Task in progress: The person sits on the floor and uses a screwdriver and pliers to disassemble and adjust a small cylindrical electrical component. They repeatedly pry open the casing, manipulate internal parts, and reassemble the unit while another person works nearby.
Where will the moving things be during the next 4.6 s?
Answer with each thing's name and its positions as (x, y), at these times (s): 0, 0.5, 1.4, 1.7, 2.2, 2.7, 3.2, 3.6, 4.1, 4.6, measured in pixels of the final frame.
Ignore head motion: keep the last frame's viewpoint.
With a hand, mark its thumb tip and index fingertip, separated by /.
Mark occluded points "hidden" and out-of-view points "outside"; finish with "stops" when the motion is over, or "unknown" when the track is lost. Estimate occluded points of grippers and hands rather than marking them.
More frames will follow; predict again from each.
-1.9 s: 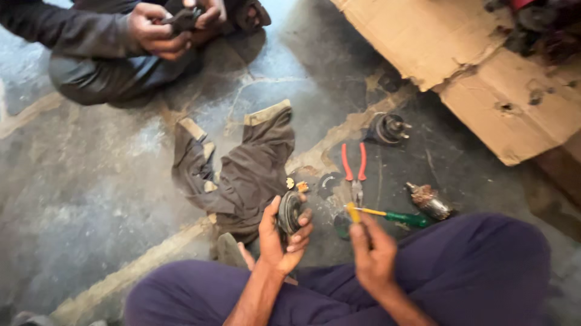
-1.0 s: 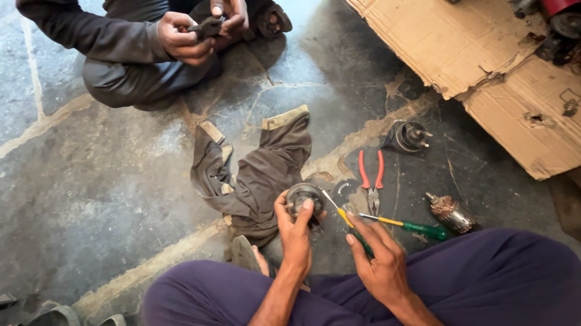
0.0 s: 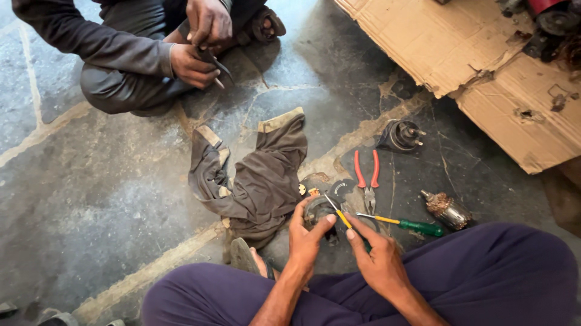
round metal electrical component: (320, 216) (318, 215) (336, 229) (341, 229) (342, 230) (343, 230) (343, 227) (342, 226) (332, 228) (327, 212)
green and yellow screwdriver: (350, 226) (346, 222) (355, 228) (354, 227) (358, 224) (360, 235) (367, 225) (371, 218) (366, 228) (372, 208)
left hand: (332, 218)/(320, 198) (336, 220)/(315, 205) (343, 231)/(326, 215) (347, 233)/(329, 214) (350, 231)/(327, 214) (350, 232)/(328, 213) (354, 238)/(332, 212) (353, 239)/(334, 211) (342, 240)/(328, 211) (331, 220)/(322, 198)
right hand: (349, 232)/(349, 216) (350, 236)/(344, 216) (359, 239)/(353, 227) (361, 239)/(356, 227) (362, 232)/(358, 222) (364, 246)/(360, 231) (351, 234)/(361, 227) (376, 217)/(370, 215) (366, 228)/(361, 219) (370, 214)/(371, 202)

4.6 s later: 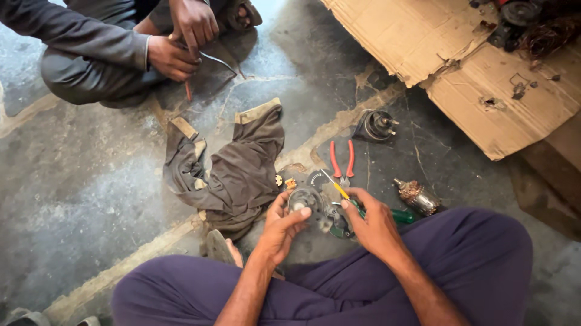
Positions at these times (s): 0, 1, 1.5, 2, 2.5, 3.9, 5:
round metal electrical component: (304, 204) (298, 204) (301, 211) (304, 223) (295, 214) (288, 206) (272, 198)
green and yellow screwdriver: (348, 198) (312, 200) (317, 206) (345, 222) (349, 215) (331, 198) (280, 255)
left hand: (308, 211)/(300, 190) (316, 212)/(293, 193) (309, 220)/(295, 199) (310, 236)/(304, 208) (312, 218)/(295, 200) (266, 187)/(296, 185) (247, 182)/(267, 179)
right hand: (345, 204)/(347, 193) (327, 230)/(320, 205) (328, 221)/(322, 210) (346, 221)/(338, 213) (344, 213)/(342, 199) (322, 210)/(324, 205) (339, 196)/(328, 180)

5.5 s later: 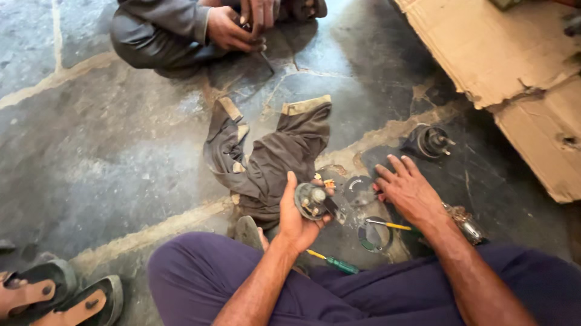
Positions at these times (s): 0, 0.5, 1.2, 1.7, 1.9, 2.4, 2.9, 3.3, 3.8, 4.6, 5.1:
round metal electrical component: (313, 200) (291, 193) (300, 196) (298, 193) (304, 193) (308, 194) (342, 221) (319, 193) (326, 199) (344, 231) (310, 198)
red-handled pliers: (377, 194) (373, 210) (328, 256) (331, 249) (330, 246) (336, 246) (372, 264) (353, 258) (343, 260) (366, 287) (384, 226)
left hand: (289, 174)/(318, 183) (271, 183)/(286, 164) (282, 179)/(299, 160) (275, 176)/(294, 161) (284, 176)/(302, 160) (292, 179)/(308, 164) (352, 228)/(367, 212) (303, 170)/(318, 171) (311, 178)/(323, 179) (357, 243)/(368, 231) (293, 181)/(313, 175)
right hand: (386, 194)/(378, 179) (365, 228)/(359, 214) (327, 260)/(319, 253) (331, 256)/(322, 249) (329, 254)/(322, 250) (328, 251)/(321, 248) (364, 269)/(357, 280) (349, 260)/(338, 255) (336, 261)/(325, 254) (357, 294)/(346, 300) (377, 239)/(385, 244)

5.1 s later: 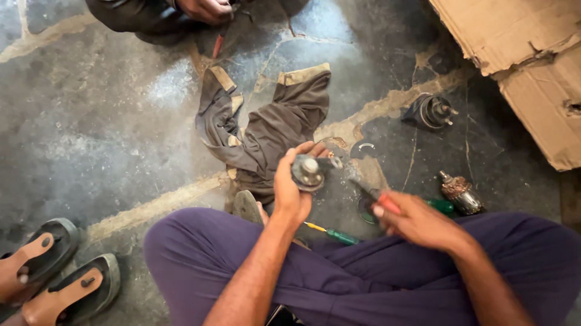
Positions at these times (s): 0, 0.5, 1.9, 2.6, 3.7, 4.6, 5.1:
round metal electrical component: (309, 171) (318, 176) (337, 220) (355, 223) (356, 220) (356, 222) (360, 218)
green and yellow screwdriver: (328, 232) (328, 232) (394, 200) (319, 184) (302, 200) (306, 196) (299, 193)
red-handled pliers: (381, 199) (386, 186) (388, 179) stops
left hand: (291, 154)/(311, 147) (304, 166)/(313, 160) (346, 233)/(318, 212) (348, 238)/(341, 215) (357, 229)/(348, 226) (355, 231)/(355, 230) (361, 231)/(348, 218)
right hand: (375, 212)/(382, 217) (360, 209)/(370, 185) (382, 216)/(378, 198) (369, 214)/(368, 213) (363, 231)/(363, 213) (365, 246)/(361, 215) (371, 220)/(371, 213)

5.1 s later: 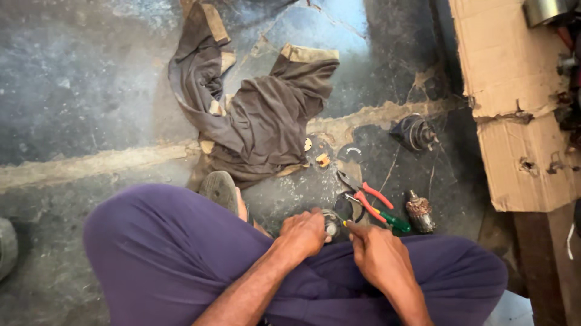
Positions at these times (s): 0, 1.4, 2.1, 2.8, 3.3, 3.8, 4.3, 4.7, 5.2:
right hand: (354, 236)/(351, 227) (354, 240)/(347, 227) (349, 254)/(346, 230) (357, 246)/(358, 225) (354, 242)/(348, 232) (347, 254)/(344, 230) (353, 244)/(347, 235) stops

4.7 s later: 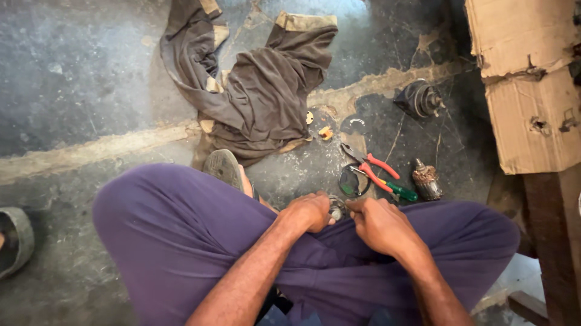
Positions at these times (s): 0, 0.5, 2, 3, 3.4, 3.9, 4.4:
right hand: (356, 216)/(350, 206) (354, 219)/(347, 202) (358, 219)/(350, 208) (357, 227)/(353, 212) (357, 221)/(352, 210) (358, 215)/(351, 204) (352, 228)/(348, 202)

